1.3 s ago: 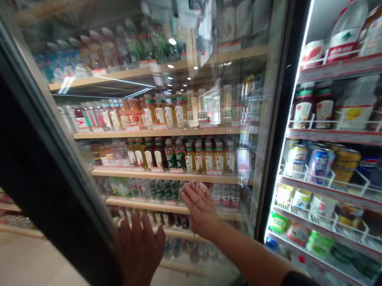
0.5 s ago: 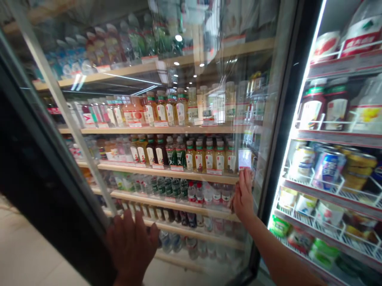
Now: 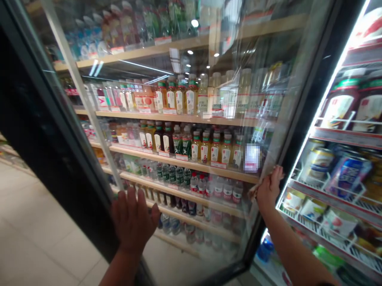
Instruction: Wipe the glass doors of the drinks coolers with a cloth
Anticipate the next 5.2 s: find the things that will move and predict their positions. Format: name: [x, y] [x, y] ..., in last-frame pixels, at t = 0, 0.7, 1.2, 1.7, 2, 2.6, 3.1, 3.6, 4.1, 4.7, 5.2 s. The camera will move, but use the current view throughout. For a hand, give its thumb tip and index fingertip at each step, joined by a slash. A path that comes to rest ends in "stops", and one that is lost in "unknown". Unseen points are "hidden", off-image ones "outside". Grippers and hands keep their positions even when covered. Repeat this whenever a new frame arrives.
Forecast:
pale patterned cloth: [264, 183] [227, 191] [189, 215] [180, 217] [179, 218] [226, 191] [256, 183] [265, 191] [252, 184] [231, 189] [232, 185]
black-framed glass cooler door: [188, 129] [193, 137] [190, 136] [191, 138] [193, 137] [197, 138] [197, 138] [198, 142] stops
right hand: [268, 177]/[277, 166] [226, 197]/[223, 186] [195, 219]/[180, 214] [184, 226]/[167, 221] [184, 227]/[168, 225] [223, 200]/[219, 190] [252, 184]/[259, 171] [260, 190]/[269, 176] [247, 187]/[254, 173] [229, 193]/[226, 184] [227, 192]/[225, 181]

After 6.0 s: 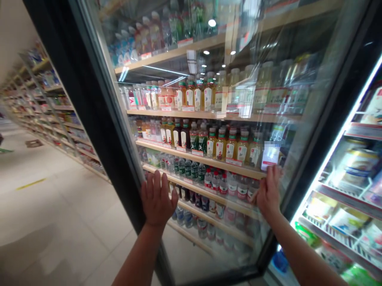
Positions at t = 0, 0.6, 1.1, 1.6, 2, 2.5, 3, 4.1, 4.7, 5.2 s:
pale patterned cloth: [266, 183] [264, 165] [214, 173] [172, 158] [207, 113] [263, 141] [303, 126] [190, 128] [156, 123] [141, 120]
black-framed glass cooler door: [210, 131] [212, 134] [213, 136] [213, 133] [212, 127] [213, 125] [211, 127] [209, 126] [208, 125] [200, 121]
left hand: [174, 188]/[166, 175] [174, 189]/[165, 176] [175, 189]/[166, 177] [175, 192]/[165, 179] [174, 188]/[165, 176] [174, 188]/[165, 176] [174, 189]/[166, 177] [172, 173]/[159, 157] [170, 162]/[157, 144] [170, 162]/[148, 131]
right hand: [265, 178]/[273, 163] [256, 171]/[264, 155] [214, 181]/[205, 166] [169, 176]/[155, 160] [198, 139]/[188, 112] [259, 144]/[266, 123] [307, 112]/[318, 96] [191, 149]/[172, 134] [162, 137]/[137, 124] [165, 133]/[146, 102]

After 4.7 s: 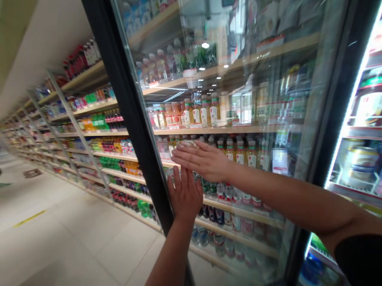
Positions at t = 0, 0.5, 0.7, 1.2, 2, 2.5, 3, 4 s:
pale patterned cloth: [187, 149] [183, 150] [194, 163] [186, 159] [179, 165] [187, 164] [193, 155] [233, 158]
left hand: [197, 180]/[189, 167] [209, 183]/[190, 159] [206, 175]/[198, 160] [200, 169]/[187, 152] [196, 174]/[187, 156] [201, 173]/[196, 155] [209, 164]/[205, 144] [204, 161]/[196, 141]
right hand: [193, 160]/[174, 152] [199, 158]/[188, 136] [222, 154]/[218, 134] [224, 161]/[223, 144] [230, 161]/[228, 146] [234, 163]/[230, 149] [233, 162]/[228, 148] [229, 168]/[228, 156]

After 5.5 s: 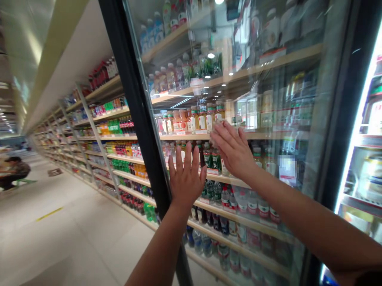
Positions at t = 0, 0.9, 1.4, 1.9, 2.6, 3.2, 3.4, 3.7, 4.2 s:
pale patterned cloth: [220, 137] [266, 138] [299, 150] [313, 151] [283, 166] [241, 164] [222, 172] [202, 172] [272, 173]
right hand: [221, 152]/[211, 136] [260, 149]/[260, 132] [296, 152]/[299, 137] [305, 155]/[309, 141] [277, 170]/[280, 154] [238, 182]/[232, 168] [219, 192]/[208, 180] [202, 196]/[188, 186] [263, 188]/[263, 173]

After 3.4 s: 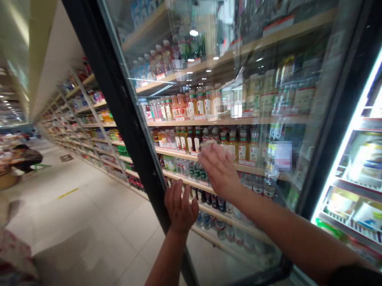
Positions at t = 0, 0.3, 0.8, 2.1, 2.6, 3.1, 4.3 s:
pale patterned cloth: [212, 153] [193, 153] [262, 155] [293, 165] [254, 171] [223, 184] [238, 168]
left hand: [194, 198]/[188, 186] [195, 203]/[186, 190] [193, 187]/[193, 175] [193, 186]/[193, 174] [194, 186]/[194, 174] [194, 185]/[192, 173] [202, 200]/[197, 191]
right hand: [209, 171]/[197, 159] [193, 174]/[179, 165] [252, 169]/[252, 154] [283, 171]/[290, 158] [247, 182]/[244, 172] [226, 191]/[213, 183] [232, 183]/[225, 171]

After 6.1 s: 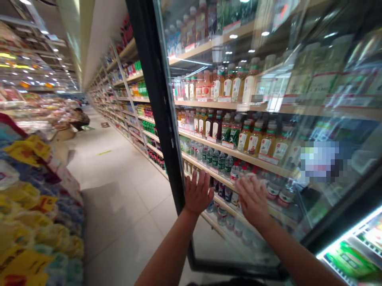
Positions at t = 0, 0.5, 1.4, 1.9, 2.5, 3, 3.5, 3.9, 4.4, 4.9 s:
pale patterned cloth: [251, 185] [225, 184] [242, 190] [282, 183] [296, 183] [247, 188] [235, 183] [234, 192] [244, 171] [242, 170]
black-framed glass cooler door: [252, 125] [252, 126] [253, 123] [253, 123] [261, 126] [260, 125] [260, 127] [257, 127] [258, 126] [254, 126]
right hand: [244, 190]/[239, 180] [226, 191]/[213, 181] [241, 195]/[230, 187] [274, 191]/[272, 180] [283, 185]/[297, 174] [250, 191]/[245, 181] [236, 192]/[224, 182] [237, 197]/[224, 189] [239, 186]/[231, 172] [236, 186]/[227, 173]

